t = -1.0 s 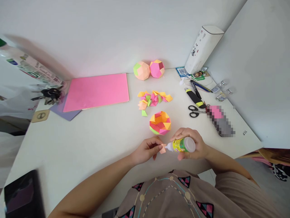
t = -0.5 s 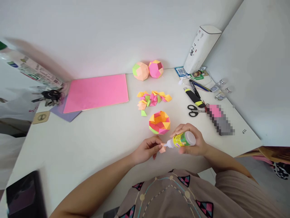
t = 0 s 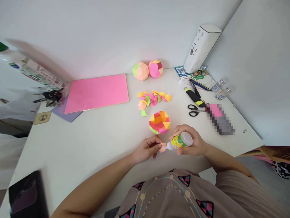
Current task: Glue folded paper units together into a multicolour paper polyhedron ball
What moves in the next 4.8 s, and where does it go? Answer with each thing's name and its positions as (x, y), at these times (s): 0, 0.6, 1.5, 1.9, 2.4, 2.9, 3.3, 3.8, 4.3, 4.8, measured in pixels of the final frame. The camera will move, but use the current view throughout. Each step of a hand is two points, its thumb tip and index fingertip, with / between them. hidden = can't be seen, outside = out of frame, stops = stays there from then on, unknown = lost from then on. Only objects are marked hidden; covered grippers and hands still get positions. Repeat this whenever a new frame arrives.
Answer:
white glue bottle with yellow-green label: (179, 141) (179, 138) (179, 133) (179, 132) (179, 131) (180, 132) (180, 134) (191, 107) (186, 109) (187, 110)
left hand: (162, 145)/(162, 148) (162, 144)/(162, 148) (163, 144)/(162, 149) (163, 145)/(162, 150) (162, 145)/(162, 150) (162, 145)/(162, 149) (162, 144)/(162, 148) (162, 147)/(162, 149) (164, 148)/(165, 151) (164, 152)/(170, 154)
right hand: (178, 157)/(176, 139) (179, 151)/(178, 135) (180, 138)/(176, 130) (180, 139)/(175, 128) (180, 137)/(176, 129) (180, 137)/(177, 129) (181, 137)/(176, 130) (189, 107)/(195, 106) (184, 113)/(185, 114) (170, 151)/(167, 150)

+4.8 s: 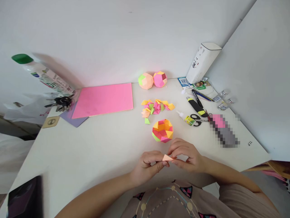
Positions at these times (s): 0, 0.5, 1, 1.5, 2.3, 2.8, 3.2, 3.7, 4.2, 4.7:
white glue bottle with yellow-green label: (188, 120) (188, 120) (188, 120) (188, 120) (188, 120) (188, 120) (189, 118) (197, 141) (184, 151) (185, 153)
peach folded paper unit: (168, 158) (178, 132) (174, 138) (177, 139) (174, 131) (165, 138) (153, 127) (148, 127) (150, 130) (151, 130)
partly assembled multicolour paper ball: (162, 131) (162, 131) (161, 143) (161, 147) (165, 163) (166, 161) (160, 145) (158, 143) (160, 144) (160, 145)
left hand: (166, 163)/(172, 165) (151, 142)/(152, 127) (156, 147)/(156, 129) (162, 168)/(156, 129) (158, 191)/(169, 142) (160, 187)/(168, 139) (164, 166)/(155, 128) (166, 158)/(150, 128) (167, 159)/(153, 130) (167, 158)/(154, 131)
right hand: (173, 163)/(170, 162) (182, 130)/(179, 133) (177, 135)/(177, 139) (179, 135)/(179, 139) (177, 130)/(175, 132) (175, 133)/(171, 133) (187, 121)/(188, 113) (200, 148)/(198, 135) (185, 161)/(185, 144) (185, 162)/(185, 145)

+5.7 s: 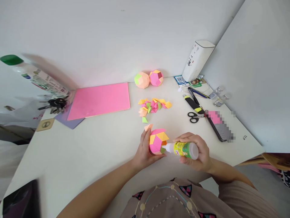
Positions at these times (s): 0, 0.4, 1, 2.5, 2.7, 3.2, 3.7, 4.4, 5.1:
white glue bottle with yellow-green label: (181, 149) (182, 149) (182, 149) (183, 153) (181, 154) (204, 131) (183, 114) stops
peach folded paper unit: (148, 127) (148, 127) (148, 127) (148, 127) (148, 128) (149, 126) (156, 129) (164, 135) (164, 145)
partly assembled multicolour paper ball: (158, 142) (158, 142) (158, 142) (158, 142) (158, 142) (158, 143) (160, 149) (164, 158) (160, 147)
right hand: (181, 162)/(181, 142) (180, 162)/(181, 143) (180, 165)/(181, 143) (178, 167)/(182, 146) (176, 169)/(180, 146) (191, 135)/(201, 125) (179, 123)/(177, 122) (169, 135)/(168, 136) (170, 147)/(166, 146)

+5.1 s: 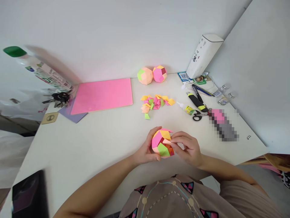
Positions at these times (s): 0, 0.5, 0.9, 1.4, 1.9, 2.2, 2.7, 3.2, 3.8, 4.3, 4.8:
peach folded paper unit: (167, 142) (165, 144) (164, 147) stops
left hand: (159, 161)/(161, 127) (163, 159)/(159, 126) (167, 168)/(160, 129) stops
right hand: (173, 143)/(169, 143) (169, 145)/(169, 146) (167, 146)/(167, 146) (169, 146)/(170, 148) (168, 147)/(169, 149) (168, 147)/(170, 149) stops

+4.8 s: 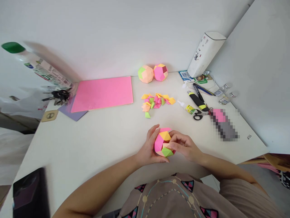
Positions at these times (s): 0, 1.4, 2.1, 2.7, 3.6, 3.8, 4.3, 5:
partly assembled multicolour paper ball: (164, 142) (165, 143) (165, 143) (165, 142) (165, 143) (165, 143) (165, 144) (170, 147)
left hand: (168, 165)/(161, 128) (169, 165)/(161, 130) (169, 164)/(162, 130) (169, 162)/(161, 129) (170, 161)/(161, 130) (171, 162)/(162, 133) (171, 160)/(166, 137) (171, 166)/(167, 139)
right hand: (170, 144)/(172, 149) (169, 146)/(171, 148) (168, 145)/(170, 143) (168, 142)/(170, 138) (166, 145)/(163, 143) (166, 145)/(164, 144) (166, 146)/(165, 145) (171, 137)/(172, 145)

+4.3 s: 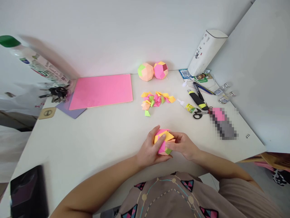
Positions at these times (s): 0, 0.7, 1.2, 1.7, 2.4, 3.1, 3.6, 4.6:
peach folded paper unit: (168, 144) (170, 142) (167, 149) (163, 156) (164, 157) stops
partly assembled multicolour paper ball: (164, 142) (169, 146) (170, 157) (169, 160) stops
left hand: (170, 158)/(166, 135) (171, 164)/(166, 137) (167, 155)/(167, 133) (167, 161)/(165, 160) (167, 164)/(163, 162) (168, 163)/(163, 163) (169, 162)/(163, 163) (168, 161)/(163, 162)
right hand: (165, 144)/(165, 143) (170, 135)/(171, 143) (167, 143)/(162, 140) (174, 153)/(168, 152) (177, 157)/(177, 157) (176, 158)/(177, 159) stops

